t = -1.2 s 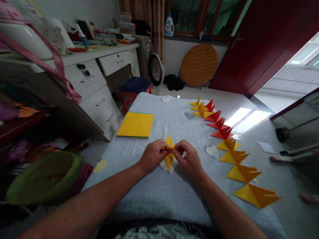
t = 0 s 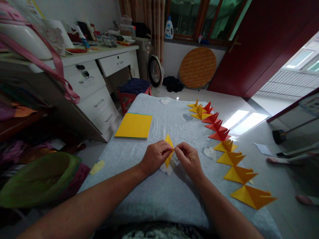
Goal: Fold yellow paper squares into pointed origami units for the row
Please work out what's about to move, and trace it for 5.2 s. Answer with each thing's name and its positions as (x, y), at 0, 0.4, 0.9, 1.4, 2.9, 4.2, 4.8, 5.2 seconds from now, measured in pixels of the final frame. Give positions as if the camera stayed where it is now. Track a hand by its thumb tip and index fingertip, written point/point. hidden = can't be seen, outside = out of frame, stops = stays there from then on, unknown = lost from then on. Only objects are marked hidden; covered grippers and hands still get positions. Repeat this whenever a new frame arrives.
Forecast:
yellow origami crane: (169, 151) (170, 150) (169, 149) (169, 149) (171, 145) stops

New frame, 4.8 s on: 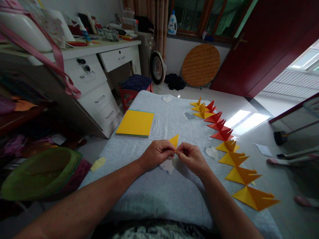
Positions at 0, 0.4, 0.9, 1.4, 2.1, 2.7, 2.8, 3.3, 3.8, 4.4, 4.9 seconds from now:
left hand: (174, 152)/(176, 154) (175, 152)/(177, 153) (174, 152)/(177, 154) (174, 152)/(176, 154) (177, 148)/(175, 148) (174, 149)/(176, 149) (174, 150)/(176, 150) (175, 149)/(176, 150) (175, 149)/(175, 150) stops

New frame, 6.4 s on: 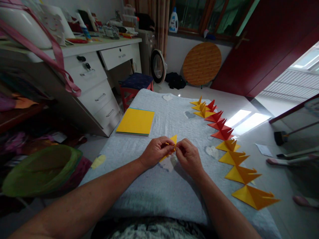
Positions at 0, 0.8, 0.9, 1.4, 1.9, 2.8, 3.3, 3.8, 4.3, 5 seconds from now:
yellow origami crane: (172, 145) (175, 141) (175, 142) (171, 150) (172, 154) (175, 160) (176, 153) (175, 156) (174, 157) (171, 158)
left hand: (175, 147)/(175, 148) (176, 149)/(175, 151) (176, 148)/(174, 150) (172, 145)/(175, 139) (176, 149)/(176, 130) (174, 145)/(173, 147) (165, 133)/(173, 138) (172, 141)/(171, 143) (171, 141)/(171, 143) (170, 142)/(169, 146)
right hand: (177, 148)/(176, 151) (177, 149)/(176, 153) (177, 149)/(177, 153) (180, 145)/(177, 146) (178, 152)/(170, 150) (175, 148)/(176, 144) (175, 148)/(179, 153) (173, 151)/(175, 155) (173, 151)/(176, 155) (172, 154)/(173, 154)

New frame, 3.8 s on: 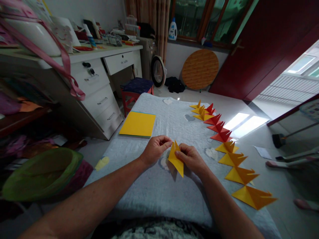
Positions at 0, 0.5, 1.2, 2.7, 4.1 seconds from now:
yellow origami crane: (176, 157) (176, 158) (173, 160) (186, 139) (206, 121)
right hand: (174, 152)/(177, 156) (174, 153)/(177, 157) (173, 155)/(175, 156) (189, 140)/(188, 144) (206, 122)/(206, 123)

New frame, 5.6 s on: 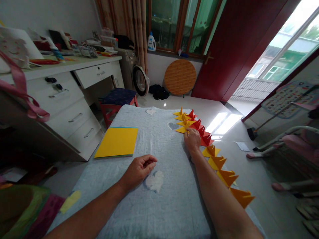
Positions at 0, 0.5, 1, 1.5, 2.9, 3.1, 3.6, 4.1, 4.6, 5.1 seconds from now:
yellow origami crane: (185, 127) (178, 130) (158, 155) (156, 157) (156, 169) (156, 170) (154, 173) stops
left hand: (156, 164)/(157, 164) (155, 162)/(157, 162) (153, 163)/(158, 150) (154, 160)/(154, 162) (156, 161)/(155, 160) (157, 161)/(154, 162) (158, 163)/(157, 166) stops
right hand: (187, 133)/(185, 131) (181, 133)/(180, 132) (164, 158)/(166, 155) (173, 152)/(171, 150) (160, 160)/(158, 161) (159, 161)/(157, 163) (158, 161)/(159, 165) (158, 163)/(161, 165) stops

